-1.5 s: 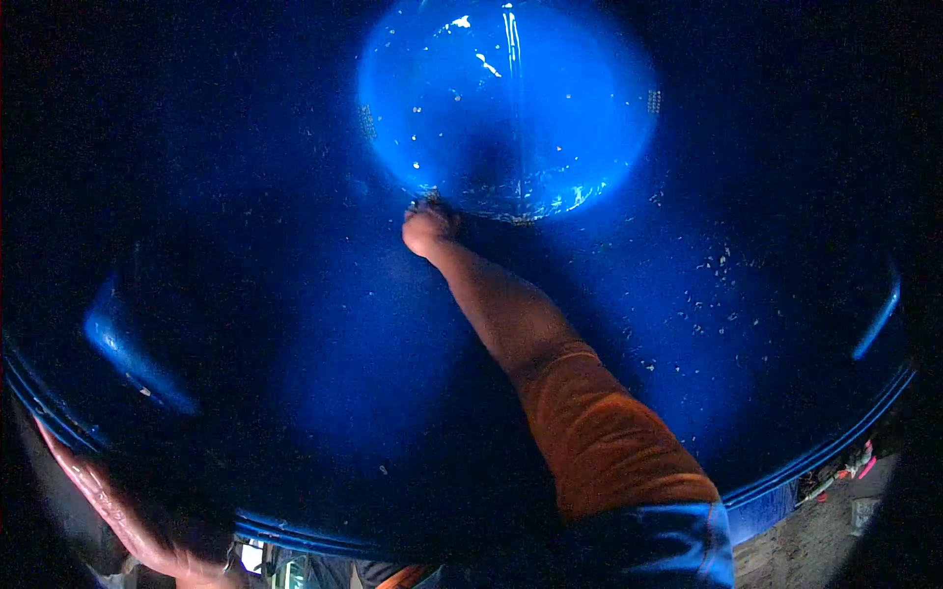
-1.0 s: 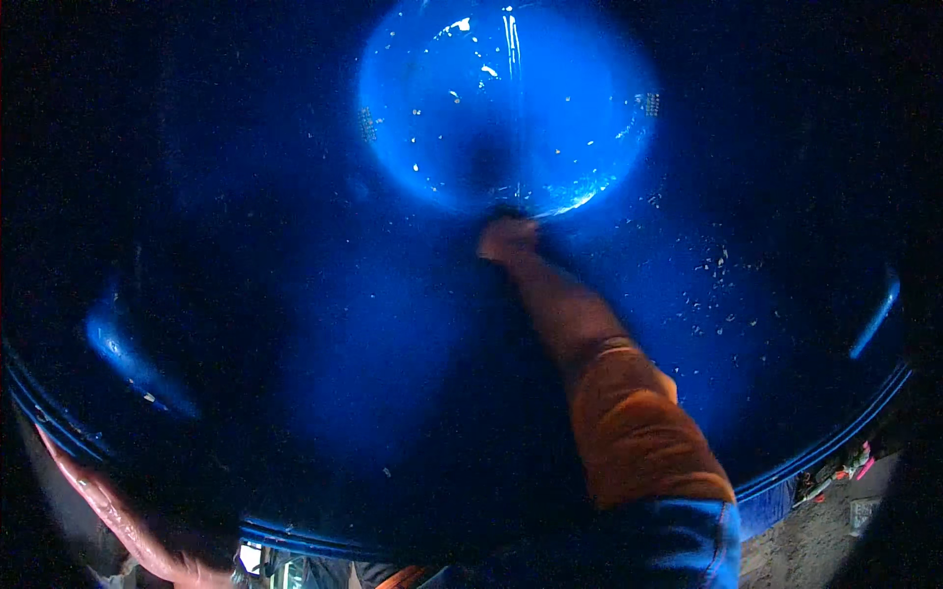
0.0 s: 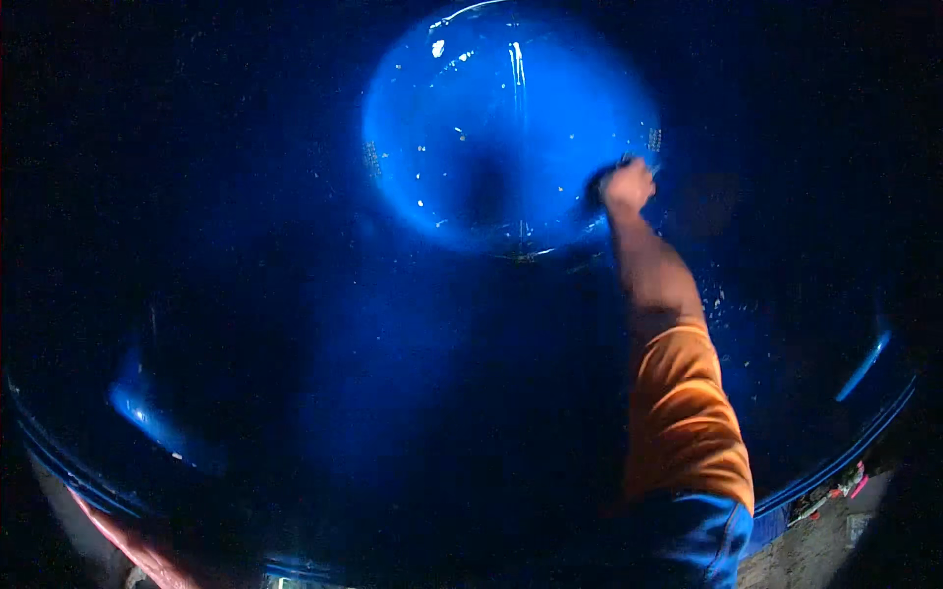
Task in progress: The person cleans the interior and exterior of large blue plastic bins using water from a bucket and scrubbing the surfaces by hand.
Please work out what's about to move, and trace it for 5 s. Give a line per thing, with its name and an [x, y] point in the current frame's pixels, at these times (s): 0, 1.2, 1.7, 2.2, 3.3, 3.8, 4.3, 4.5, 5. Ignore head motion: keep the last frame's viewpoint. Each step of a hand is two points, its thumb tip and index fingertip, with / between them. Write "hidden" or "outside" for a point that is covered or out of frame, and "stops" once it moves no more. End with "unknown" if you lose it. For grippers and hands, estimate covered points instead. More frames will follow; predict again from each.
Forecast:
large blue plastic bin: [494, 272] [480, 213] [487, 182] [496, 231] [504, 266] [567, 278] [601, 411] [609, 332] [593, 434]
small dark scouring pad: [610, 183] hidden hidden [440, 243] [611, 262] [667, 320] [724, 332] [748, 337] [632, 477]
right hand: [623, 166]/[632, 161] [436, 85]/[463, 40] [534, 71]/[559, 36] [431, 249]/[450, 239] [597, 252]/[609, 225] [579, 347]/[602, 312] [395, 495]/[395, 416] [677, 378]/[713, 320] [566, 497]/[599, 426]

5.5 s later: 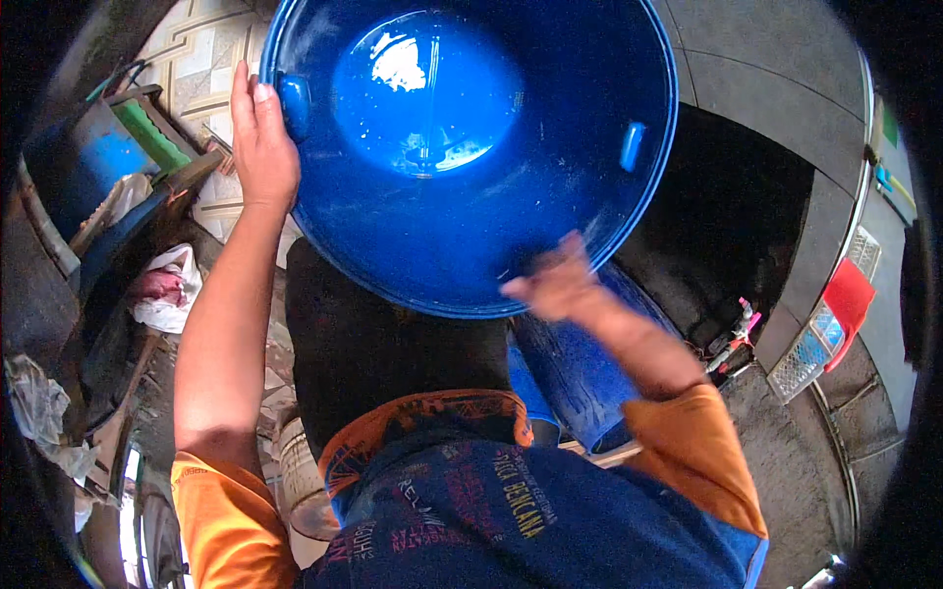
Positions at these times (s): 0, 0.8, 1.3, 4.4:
large blue plastic bin: [471, 125] [468, 117] [441, 101] [375, 165]
small dark scouring pad: [530, 267] [523, 279] [607, 156] [403, 186]
left hand: [262, 89]/[240, 67] [347, 240]/[286, 222] [335, 248]/[262, 248] [67, 239]/[48, 227]
right hand: [499, 281]/[511, 273] [539, 286]/[544, 288] [602, 178]/[600, 172] [399, 189]/[404, 187]

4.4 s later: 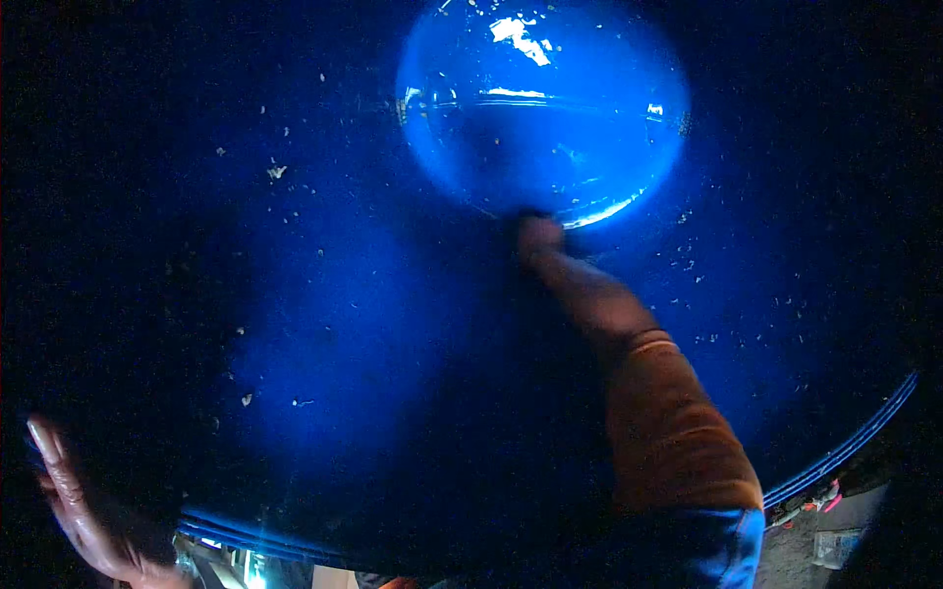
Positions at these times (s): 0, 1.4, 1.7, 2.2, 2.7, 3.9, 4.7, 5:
large blue plastic bin: [501, 250] [522, 183] [530, 188] [546, 218] [572, 242] [643, 303] [687, 525] [732, 365]
small dark scouring pad: [530, 224] [508, 36] [659, 162] [485, 208] [471, 265] hidden [617, 513] [650, 476]
right hand: [524, 228]/[531, 225] [489, 75]/[504, 30] [655, 143]/[694, 131] [456, 211]/[467, 212] [431, 282]/[456, 245] [510, 353]/[520, 321] [596, 551]/[615, 511] [660, 488]/[669, 460]

